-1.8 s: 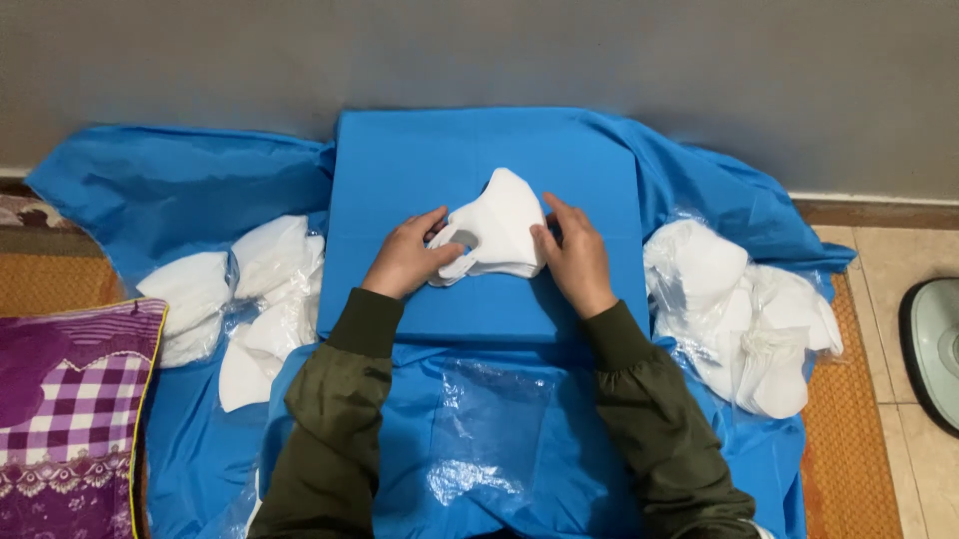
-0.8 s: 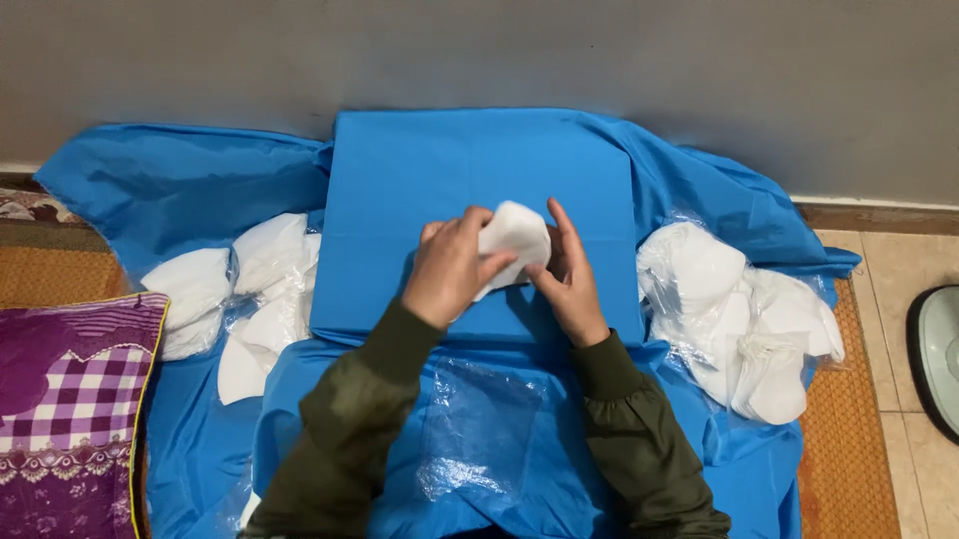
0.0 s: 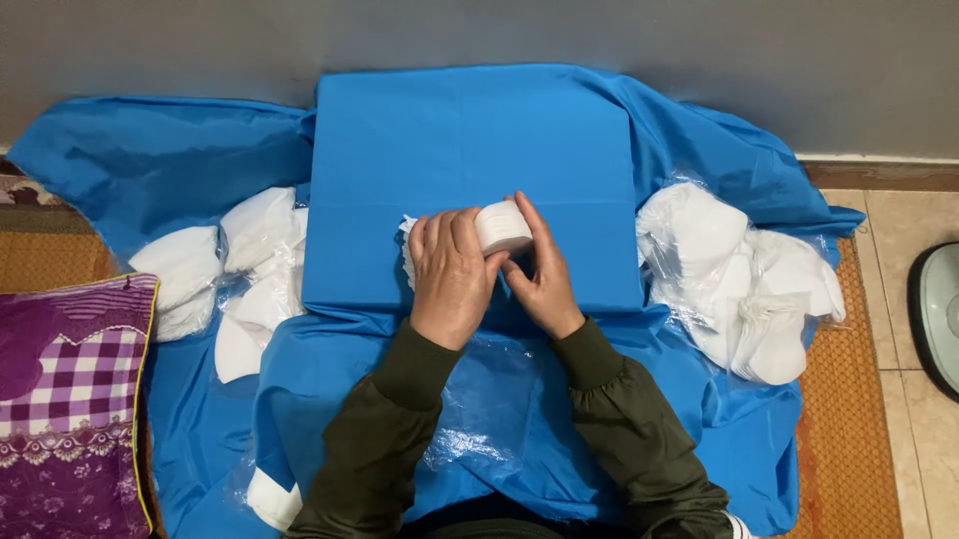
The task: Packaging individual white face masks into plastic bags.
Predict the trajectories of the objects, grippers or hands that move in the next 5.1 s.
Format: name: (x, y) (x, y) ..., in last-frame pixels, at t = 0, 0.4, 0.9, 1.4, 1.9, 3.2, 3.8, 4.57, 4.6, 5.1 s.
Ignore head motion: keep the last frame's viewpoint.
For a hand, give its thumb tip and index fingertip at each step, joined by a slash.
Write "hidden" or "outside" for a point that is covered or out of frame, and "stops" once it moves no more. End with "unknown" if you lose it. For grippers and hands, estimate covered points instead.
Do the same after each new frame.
stack of white face masks: (498, 229) (499, 234) (490, 234) (497, 234) (491, 242) (538, 262) stops
clear plastic bag: (482, 407) (482, 407) (482, 407) (482, 407) (482, 407) (482, 407) (433, 409) (447, 170) stops
left hand: (503, 257)/(478, 211) (499, 259)/(482, 219) (498, 258)/(482, 215) (498, 257)/(482, 218) (495, 260)/(478, 227) (442, 357)/(424, 328) (409, 419)/(398, 412) (444, 205)/(410, 146) (447, 211)/(421, 152) (416, 197)/(426, 169)
right hand: (501, 261)/(519, 195) (512, 259)/(538, 189) (511, 265)/(506, 199) (528, 259)/(564, 185) (530, 271)/(551, 196) (558, 251)/(562, 221) (560, 247)/(566, 212) stops

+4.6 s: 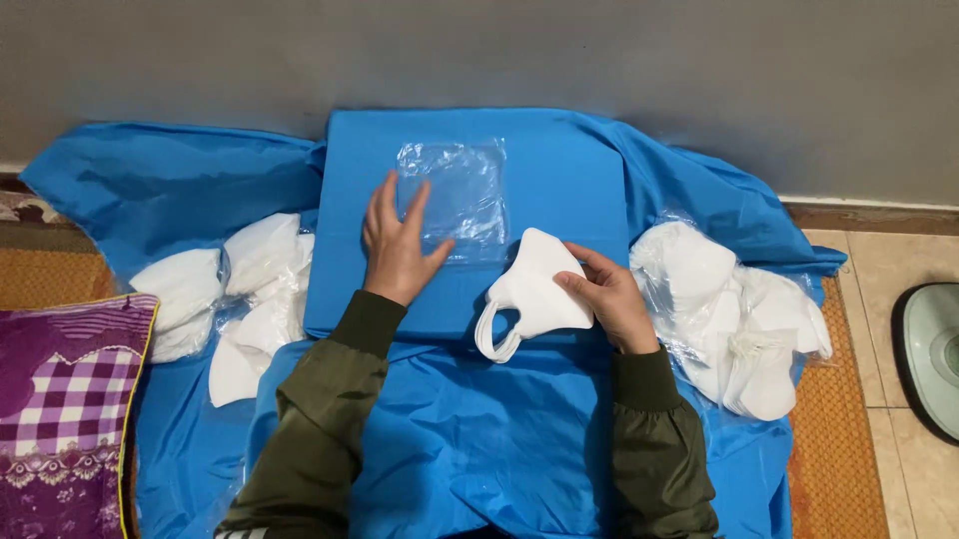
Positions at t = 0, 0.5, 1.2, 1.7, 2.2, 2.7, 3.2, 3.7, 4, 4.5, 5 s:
stack of white face masks: (538, 287) (541, 289) (517, 301) (511, 290) (511, 286) (511, 284) (512, 276) (512, 270) (510, 268) (501, 268) (492, 262)
clear plastic bag: (454, 201) (459, 204) (494, 199) (495, 196) (489, 193) (508, 201) (504, 196) (506, 193) (507, 192) (498, 198) (491, 200)
left hand: (451, 240)/(428, 184) (421, 226)/(432, 199) (486, 239)/(476, 203) (476, 245)/(479, 216) (480, 222)/(487, 202) (476, 242)/(501, 215) (472, 243)/(437, 194) (479, 257)/(480, 237) (477, 245)/(482, 231) (487, 261)/(478, 256) (480, 246)/(477, 255)
right hand: (558, 278)/(564, 244) (558, 280)/(567, 246) (540, 295)/(533, 254) (527, 274)/(528, 237) (521, 268)/(527, 235) (523, 271)/(519, 246) (530, 261)/(526, 240) (532, 256)/(532, 234) (530, 255)/(528, 236) (521, 321)/(518, 237) (528, 259)/(502, 227)

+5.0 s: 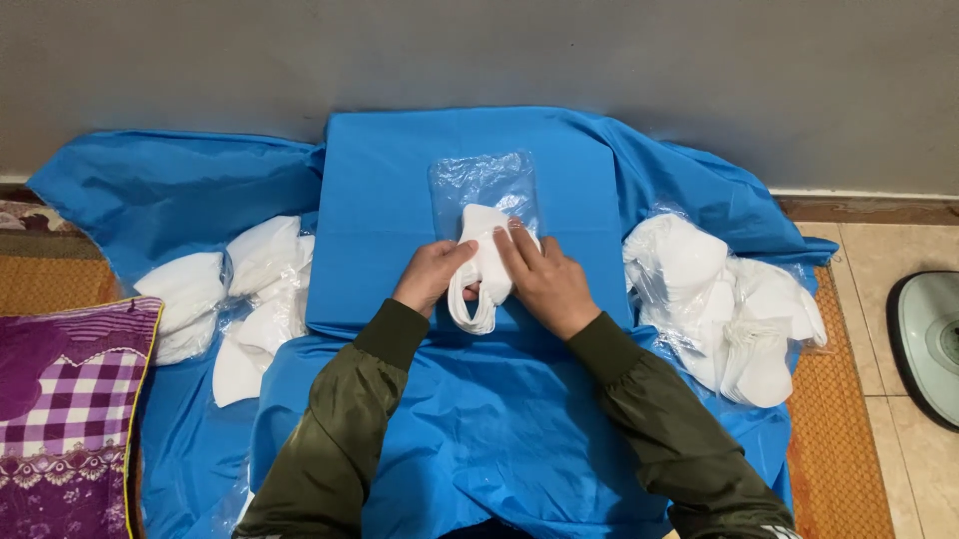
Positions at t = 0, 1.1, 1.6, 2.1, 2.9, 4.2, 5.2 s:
stack of white face masks: (487, 260) (492, 247) (486, 214) (479, 209) (491, 223) stops
clear plastic bag: (484, 199) (486, 195) (475, 206) (471, 209) (489, 229) (497, 236) (491, 229)
left hand: (474, 244)/(472, 254) (450, 257)/(458, 246) (468, 285)/(459, 259) (472, 296)/(474, 271) (464, 294)/(475, 281) (459, 269)/(456, 227) (504, 265)/(519, 221)
right hand: (521, 256)/(496, 225) (500, 242)/(472, 221) (495, 221)/(446, 195) (491, 223)/(448, 187) (513, 265)/(499, 236) (487, 317)/(482, 290) (522, 308)/(506, 283)

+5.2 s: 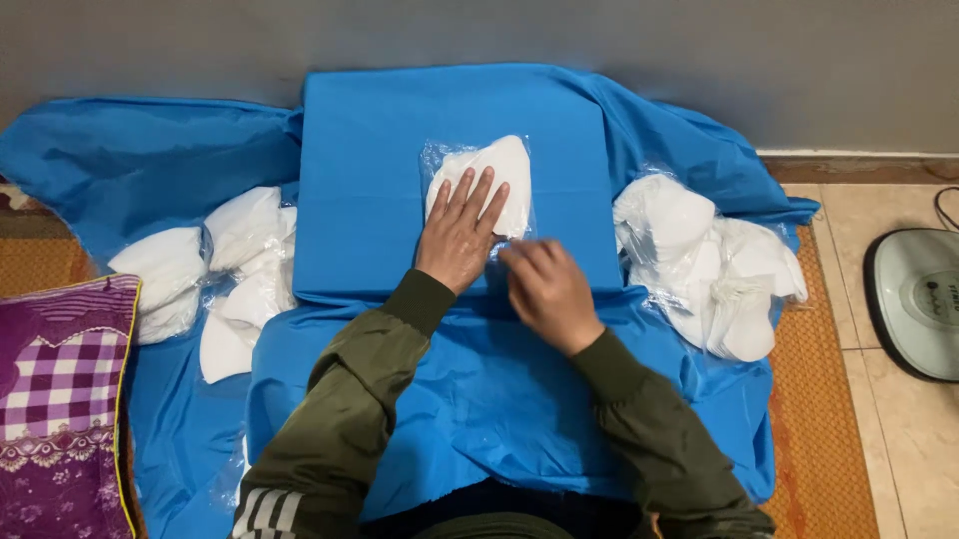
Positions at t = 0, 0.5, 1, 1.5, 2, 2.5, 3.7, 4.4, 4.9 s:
stack of white face masks: (482, 186) (480, 191) (484, 190) (489, 188) (486, 193) (488, 211) (763, 328) (738, 327) (736, 340)
clear plastic bag: (479, 195) (477, 200) (480, 194) (484, 190) (481, 193) (482, 212) (760, 327) (735, 327) (733, 340)
left hand: (494, 233)/(508, 186) (445, 241)/(462, 230) (455, 245)/(461, 240) (459, 244)/(454, 244) (458, 240)/(450, 237) (471, 256)/(465, 235) (401, 334)/(403, 299) (259, 357)/(214, 361) (264, 321)/(244, 333)
right hand: (514, 275)/(497, 249) (542, 276)/(509, 246) (524, 256)/(517, 252) (532, 238)/(535, 236) (537, 229)/(537, 235) (544, 234)/(544, 226) (749, 353)/(788, 340) (741, 323)/(781, 310) (524, 215)/(523, 184)

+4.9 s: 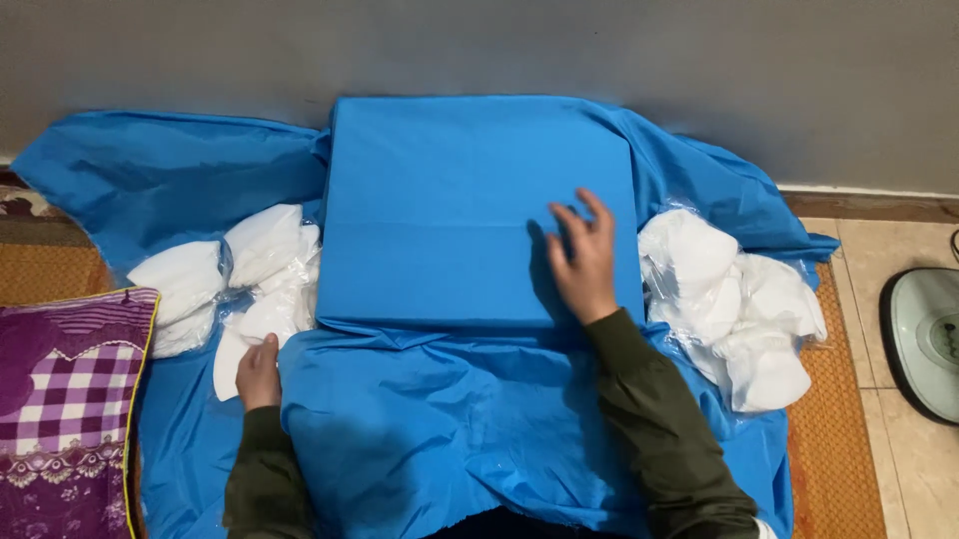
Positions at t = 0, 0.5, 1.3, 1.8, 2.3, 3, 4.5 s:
stack of white face masks: (271, 319) (243, 343) (501, 258) (518, 240) (573, 221) (525, 226) (582, 156)
clear plastic bag: (273, 316) (243, 342) (494, 255) (510, 234) (588, 190) (514, 126) (504, 441)
left hand: (277, 329)/(255, 339) (221, 374)/(214, 386) (475, 239)/(486, 226) (485, 222)/(493, 210) (557, 197)/(560, 177) (433, 167)/(436, 139) (439, 253)/(451, 242)
right hand: (548, 235)/(551, 205) (547, 238)/(542, 216) (561, 262)/(550, 199) (536, 251)/(558, 195) (554, 256)/(573, 216) (548, 249)/(560, 204) (603, 156)/(631, 135)

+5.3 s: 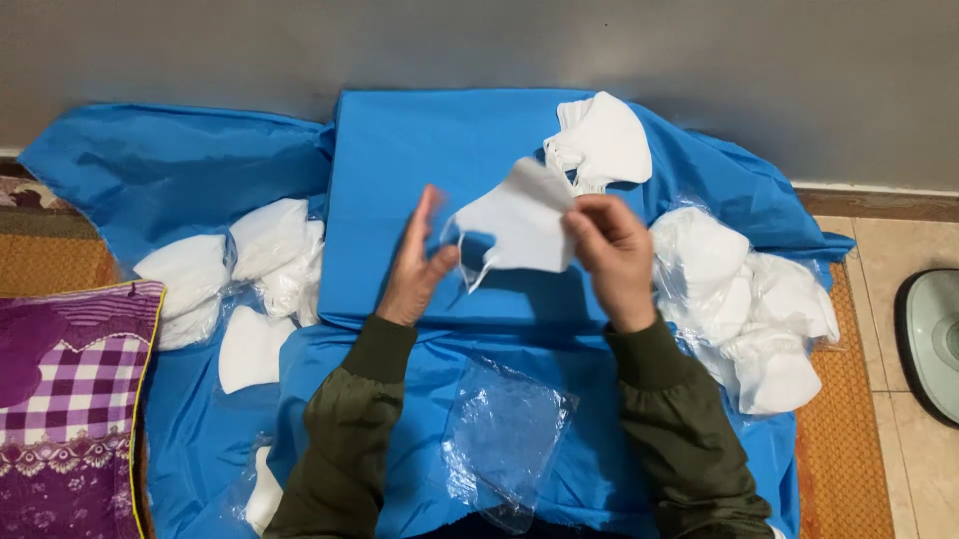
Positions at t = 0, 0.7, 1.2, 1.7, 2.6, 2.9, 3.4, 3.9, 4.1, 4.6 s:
single white face mask: hidden hidden hidden hidden hidden hidden (609, 133) (609, 135) (610, 133) (557, 180)
left hand: (460, 248)/(430, 190) (437, 246)/(446, 233) (433, 247)/(443, 237) (437, 249)/(440, 237) (444, 243)/(441, 232) (442, 243)/(441, 233) (442, 245)/(441, 233) (441, 244)/(441, 233) (441, 247)/(441, 234) (455, 250)/(439, 208)
right hand: (567, 215)/(570, 204) (539, 223)/(532, 206) (537, 228)/(532, 220) (541, 231)/(530, 220) (615, 158)/(655, 126) (618, 160)/(650, 130) (617, 159)/(650, 119) (614, 162)/(647, 135) (629, 154)/(645, 144) (603, 196)/(602, 188)

